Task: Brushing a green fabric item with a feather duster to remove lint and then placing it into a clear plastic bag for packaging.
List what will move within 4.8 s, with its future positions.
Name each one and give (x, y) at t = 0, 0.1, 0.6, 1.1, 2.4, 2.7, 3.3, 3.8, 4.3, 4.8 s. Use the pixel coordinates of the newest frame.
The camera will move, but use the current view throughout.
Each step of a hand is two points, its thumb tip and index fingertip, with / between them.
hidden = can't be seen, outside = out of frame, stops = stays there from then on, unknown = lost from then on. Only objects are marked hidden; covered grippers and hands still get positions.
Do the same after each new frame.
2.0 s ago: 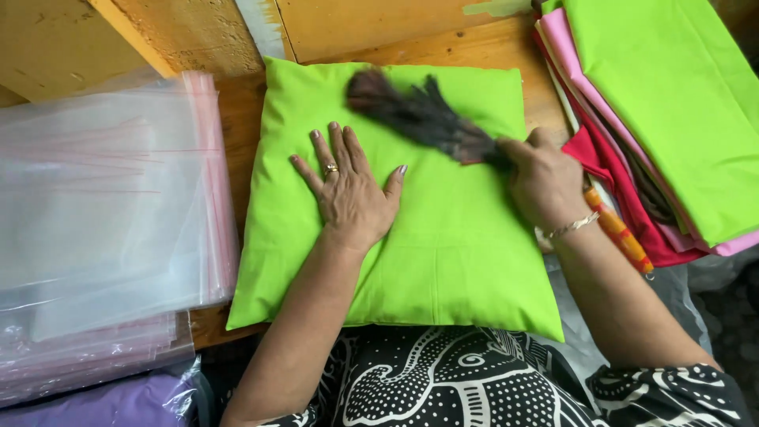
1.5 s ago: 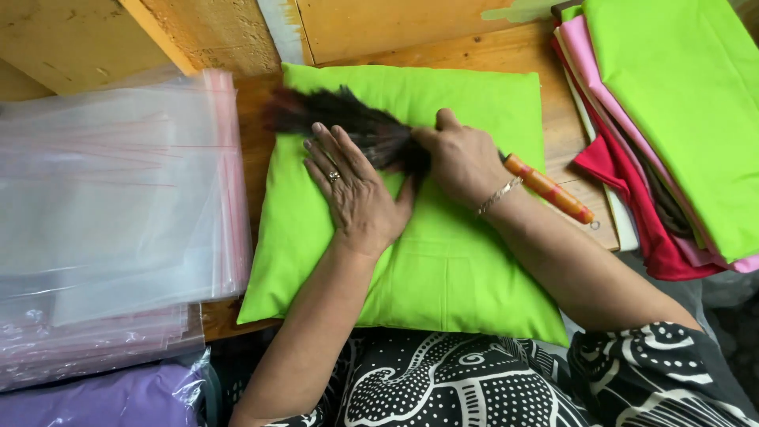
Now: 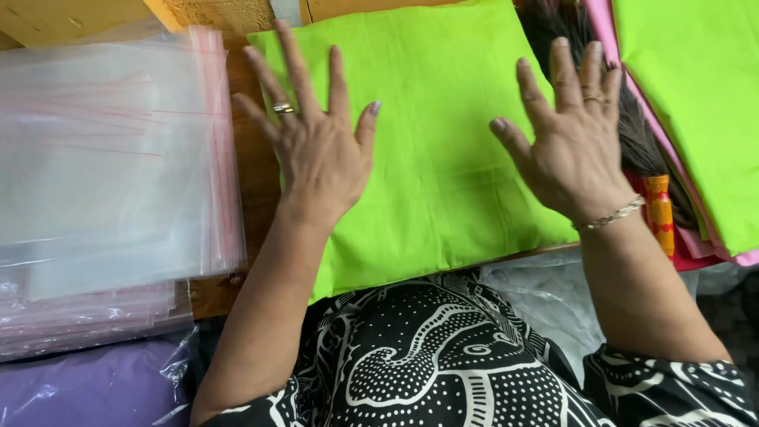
green cushion: (409, 140) (421, 136) (426, 144) (422, 151) (445, 125) stops
clear plastic bag: hidden hidden hidden hidden hidden hidden (36, 167) (33, 165) (45, 153) (75, 121)
left hand: (388, 100)/(334, 36) (409, 121)/(376, 74) (410, 148)/(389, 110) (379, 72)/(348, 36) (431, 157)/(397, 111) (335, 127)/(308, 101) (211, 172)/(214, 169) (186, 144)/(176, 160) (220, 143)/(200, 161) (184, 125)/(187, 126)
right hand: (492, 121)/(518, 57) (437, 150)/(460, 89) (442, 185)/(459, 130) (446, 69)/(463, 29) (459, 168)/(481, 112) (476, 181)/(490, 131) (356, 234)/(333, 173) (368, 225)/(354, 174) (360, 225)/(344, 175) (295, 182)/(293, 156)

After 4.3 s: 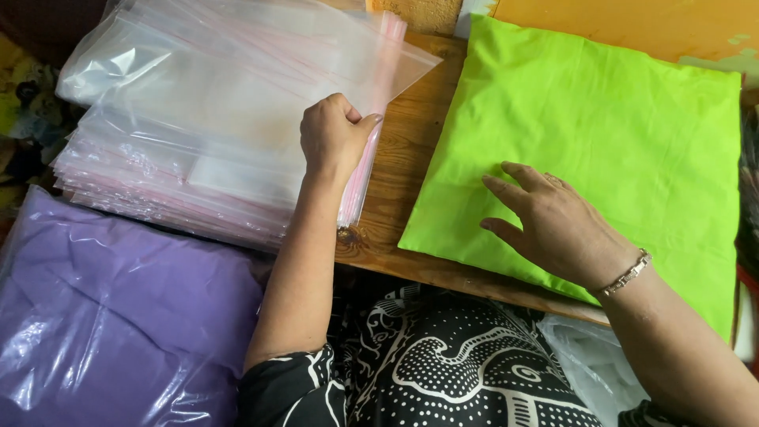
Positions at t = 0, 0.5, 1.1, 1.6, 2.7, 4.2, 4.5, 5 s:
green cushion: (587, 168) (587, 168) (587, 168) (587, 168) (587, 168) (584, 162) (595, 198) (574, 201)
clear plastic bag: (255, 77) (316, 61) (517, 121) (585, 182) (502, 183) (419, 131) (424, 166) (420, 161)
left hand: (377, 116)/(355, 125) (386, 92)/(388, 94) (507, 171)/(492, 129) (454, 175)/(420, 148) (526, 129)/(478, 87) (439, 86)/(441, 75) (510, 152)/(496, 133) (506, 159)/(490, 138)
right hand: (485, 226)/(483, 179) (462, 168)/(461, 148) (594, 97)/(583, 83) outside (661, 220)/(671, 202) (576, 193)/(594, 161) (615, 192)/(626, 206) (589, 122)/(604, 68)

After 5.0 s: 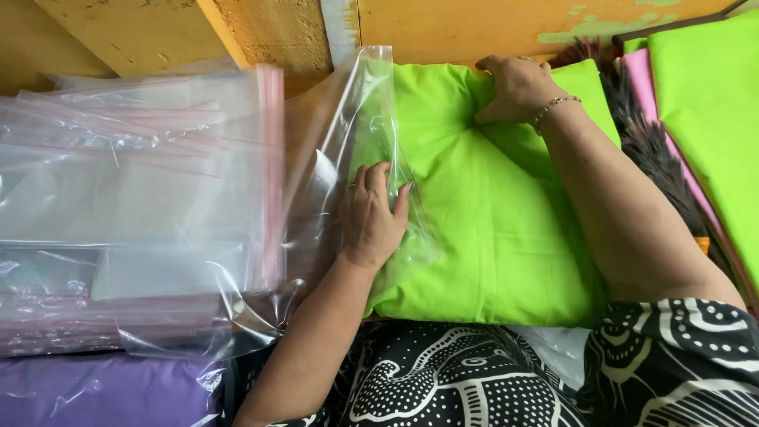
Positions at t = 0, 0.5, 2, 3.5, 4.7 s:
green cushion: (492, 196) (512, 230) (554, 218) (547, 181) (513, 184)
clear plastic bag: (326, 208) (322, 202) (359, 200) (375, 145) (382, 160)
left hand: (408, 182)/(388, 166) (400, 196)/(389, 180) (438, 173)/(445, 160) (445, 241)/(433, 214) (459, 172)/(438, 111)
right hand: (480, 120)/(480, 65) (457, 327)/(482, 256) (555, 189)/(504, 172) (564, 177)/(562, 96) (507, 222)/(578, 93)

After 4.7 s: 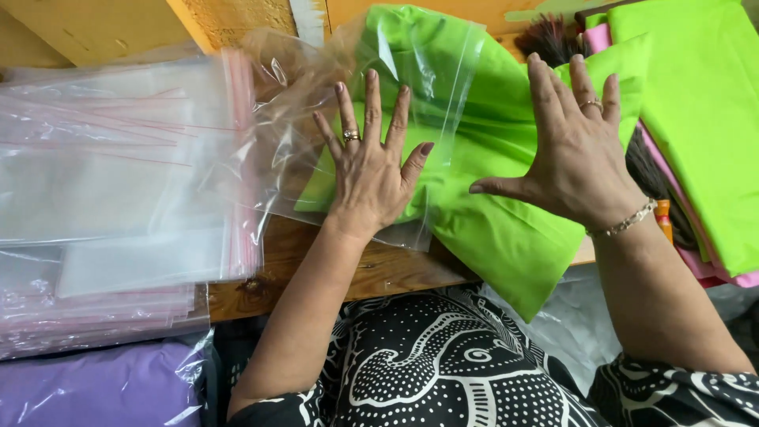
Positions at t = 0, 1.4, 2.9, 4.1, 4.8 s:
green cushion: (480, 154) (448, 158) (488, 202) (426, 172) (417, 133)
clear plastic bag: (350, 136) (330, 132) (373, 185) (355, 160) (376, 128)
left hand: (427, 145)/(403, 85) (441, 151)/(417, 83) (468, 68)/(424, 47) (517, 77)/(509, 101) (572, 105)/(530, 37)
right hand: (475, 190)/(535, 59) (501, 159)/(536, 117) (575, 218)/(562, 230) (512, 190)/(547, 133) (499, 211)/(573, 93)

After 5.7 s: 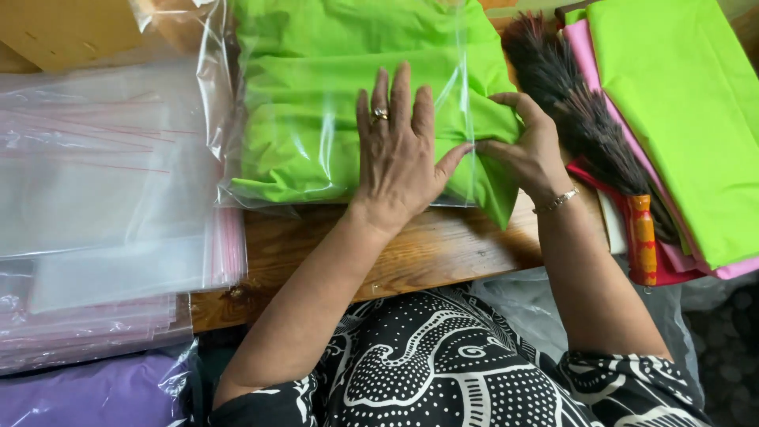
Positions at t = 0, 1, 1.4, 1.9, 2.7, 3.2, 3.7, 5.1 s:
green cushion: (374, 104) (380, 107) (398, 152) (390, 146) (375, 145) (406, 111) (378, 102) (368, 114)
clear plastic bag: (338, 101) (338, 102) (356, 152) (357, 144) (375, 139) (394, 111) (384, 109) (380, 118)
left hand: (474, 149)/(422, 85) (447, 189)/(432, 182) (498, 153)/(475, 145) (462, 78)/(468, 81) (439, 92)/(400, 43) (480, 118)/(441, 56) (460, 120)/(412, 70) (483, 140)/(457, 79)
right hand: (472, 147)/(492, 103) (468, 145)/(486, 124) (578, 100)/(560, 118) (483, 107)/(503, 91) (486, 159)/(483, 143) (549, 105)/(527, 60) (475, 133)/(482, 83) (497, 147)/(495, 76)

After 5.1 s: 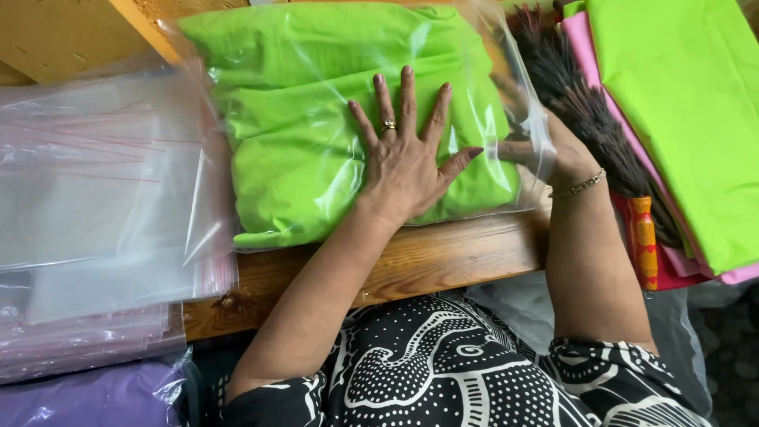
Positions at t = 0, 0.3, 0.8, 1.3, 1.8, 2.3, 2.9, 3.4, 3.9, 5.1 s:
green cushion: (356, 121) (338, 133) (379, 123) (353, 127) (359, 129) (352, 122) (355, 126) (337, 138) (311, 132) (370, 169)
clear plastic bag: (368, 125) (362, 139) (397, 125) (371, 130) (371, 132) (370, 124) (374, 129) (355, 143) (332, 135) (388, 172)
left hand: (473, 147)/(447, 82) (552, 207)/(535, 127) (444, 153)/(392, 80) (475, 162)/(440, 88) (449, 180)/(406, 98) (424, 159)/(391, 98) (411, 175)/(376, 104) (490, 174)/(459, 87) (384, 123)/(414, 67) (454, 143)/(433, 80)
right hand: (489, 152)/(487, 78) (493, 145)/(470, 107) (516, 133)/(508, 135) (466, 178)/(459, 157) (464, 168)/(468, 160) (507, 132)/(502, 137) (512, 98)/(521, 82) (481, 137)/(481, 126) (483, 169)/(518, 150) (545, 79)/(587, 44)

